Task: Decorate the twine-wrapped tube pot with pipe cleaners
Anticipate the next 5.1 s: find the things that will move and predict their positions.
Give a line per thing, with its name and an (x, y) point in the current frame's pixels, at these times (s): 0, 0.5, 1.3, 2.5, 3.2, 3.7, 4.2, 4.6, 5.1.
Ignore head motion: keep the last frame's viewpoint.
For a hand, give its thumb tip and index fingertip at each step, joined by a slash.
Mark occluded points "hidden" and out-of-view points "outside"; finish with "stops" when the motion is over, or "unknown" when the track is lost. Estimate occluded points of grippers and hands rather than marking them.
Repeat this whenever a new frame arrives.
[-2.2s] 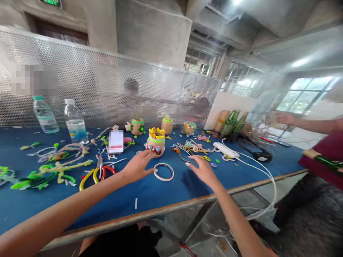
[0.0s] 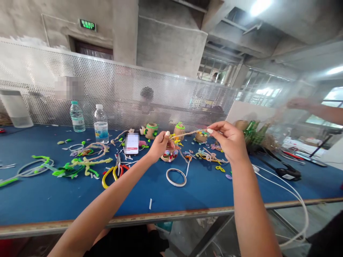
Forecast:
length of brown twine: (188, 133) (184, 121) (151, 121) (125, 127) (147, 145) (158, 128) (148, 126) (148, 133) (151, 113)
left hand: (171, 131)/(169, 138) (119, 131)/(116, 140) (159, 153)/(158, 136) (59, 118)/(57, 124) (142, 142)/(141, 133) (151, 128)/(148, 136) (150, 127)/(149, 130) (140, 138)/(140, 136) (143, 113)/(146, 122)
right hand: (207, 130)/(209, 129) (204, 106)/(208, 104) (165, 104)/(167, 101) (160, 122)/(158, 122) (158, 120)/(151, 119) (163, 124)/(165, 122) (151, 123)/(154, 123) (157, 132)/(157, 132) (164, 107)/(157, 110)

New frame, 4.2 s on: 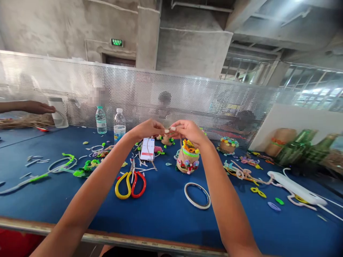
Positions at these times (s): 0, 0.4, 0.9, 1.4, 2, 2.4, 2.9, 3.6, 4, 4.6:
length of brown twine: (167, 131) (166, 139) (171, 117) (169, 125) (167, 126) (167, 125) (166, 122) (166, 122) (168, 122) (168, 125)
left hand: (168, 133)/(167, 137) (157, 144)/(157, 143) (161, 117)/(164, 127) (170, 127)/(173, 125) (165, 127)/(168, 127) (164, 127)/(168, 129) (166, 122)/(166, 124) (162, 121)/(162, 124) (163, 123)/(163, 126) (159, 125)/(159, 129)
right hand: (170, 128)/(173, 128) (176, 138)/(176, 139) (185, 111)/(177, 114) (168, 124)/(173, 133) (162, 126)/(169, 134) (164, 128)/(165, 132) (169, 124)/(168, 126) (172, 119)/(172, 124) (172, 119)/(174, 126) (178, 121)/(179, 128)

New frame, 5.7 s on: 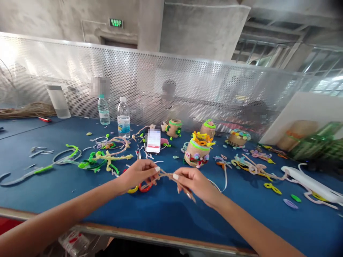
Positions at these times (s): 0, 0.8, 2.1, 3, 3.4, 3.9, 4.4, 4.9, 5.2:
twine-wrapped pot with yellow and orange top: (199, 151) (199, 151) (199, 151) (191, 144) (192, 145) (199, 149) (203, 148) stops
length of brown twine: (167, 175) (167, 180) (117, 183) stops
left hand: (163, 168)/(157, 174) (160, 178)/(164, 176) (124, 152)/(128, 149) (191, 150)/(183, 154) (190, 152)/(182, 154) (189, 156)/(188, 147) (189, 155)/(188, 152) (188, 155)/(188, 154) (187, 153)/(188, 151)
right hand: (173, 173)/(175, 183) (170, 182)/(177, 193) (209, 164)/(218, 147) (195, 154)/(195, 147) (195, 155)/(194, 147) (197, 155)/(198, 146) (195, 150)/(201, 148) stops

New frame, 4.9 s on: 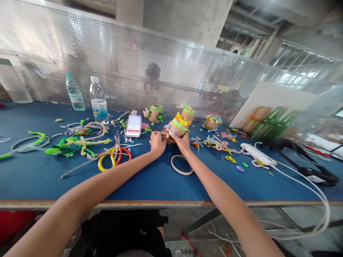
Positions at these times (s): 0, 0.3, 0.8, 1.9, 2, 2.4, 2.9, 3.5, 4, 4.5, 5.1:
twine-wrapped pot with yellow and orange top: (177, 129) (178, 129) (167, 128) stops
red and yellow scissors: (115, 156) (115, 156) (115, 156) (148, 142) (149, 141) (152, 140) (147, 141) (150, 141) (145, 144) (141, 146) (143, 146)
small red pipe cleaner piece: hidden hidden (119, 120) (97, 116) (104, 116) (121, 107) (127, 114) (126, 114) (127, 116) (129, 118) (129, 117)
left hand: (165, 137)/(166, 136) (164, 135)/(164, 132) (123, 121)/(121, 121) (97, 118)/(95, 118) (106, 118)/(104, 119) (123, 110)/(121, 111) (127, 111)/(126, 113) (128, 115)/(126, 114) (128, 117)/(126, 111) (130, 120)/(129, 116) (132, 122)/(126, 113)
right hand: (170, 133)/(179, 132) (172, 134)/(179, 130) (172, 143)/(176, 140) (139, 148)/(145, 143) unknown

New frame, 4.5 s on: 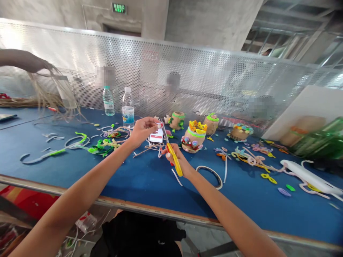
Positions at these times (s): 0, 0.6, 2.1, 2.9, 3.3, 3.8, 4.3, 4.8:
red and yellow scissors: (171, 153) (172, 154) (161, 165) (149, 168) stops
small red pipe cleaner piece: (159, 125) (161, 124) (137, 131) (177, 145) (184, 141) (184, 140) hidden hidden
left hand: (161, 127)/(159, 123) (163, 130)/(157, 120) (135, 134)/(135, 128) (183, 144)/(178, 145) (185, 139)/(183, 139) (186, 145)/(182, 139) unknown
right hand: (163, 153)/(167, 150) (163, 150)/(168, 151) (150, 165)/(159, 160) (194, 140)/(201, 128) (197, 134)/(197, 132) (196, 133)/(198, 131) (193, 134)/(200, 130) (199, 132)/(199, 133)

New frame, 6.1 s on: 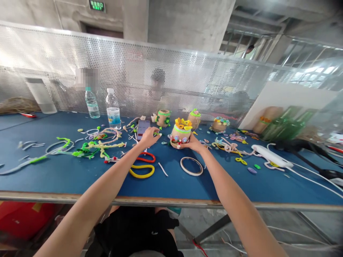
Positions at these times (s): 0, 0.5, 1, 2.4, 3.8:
green and pale yellow pipe cleaner bunch: (95, 149) (95, 149) (95, 149) (90, 137) (87, 127)
pink and purple pipe cleaner bunch: (105, 135) (105, 135) (105, 135) (105, 135) (124, 146)
left hand: (159, 135)/(159, 132) (163, 142)/(164, 137) (166, 144)/(170, 141) (94, 132)/(93, 136) (128, 136)/(135, 134)
right hand: (178, 146)/(181, 131) (182, 148)/(182, 131) (184, 145)/(181, 135) (187, 133)/(182, 121) (122, 133)/(130, 138)

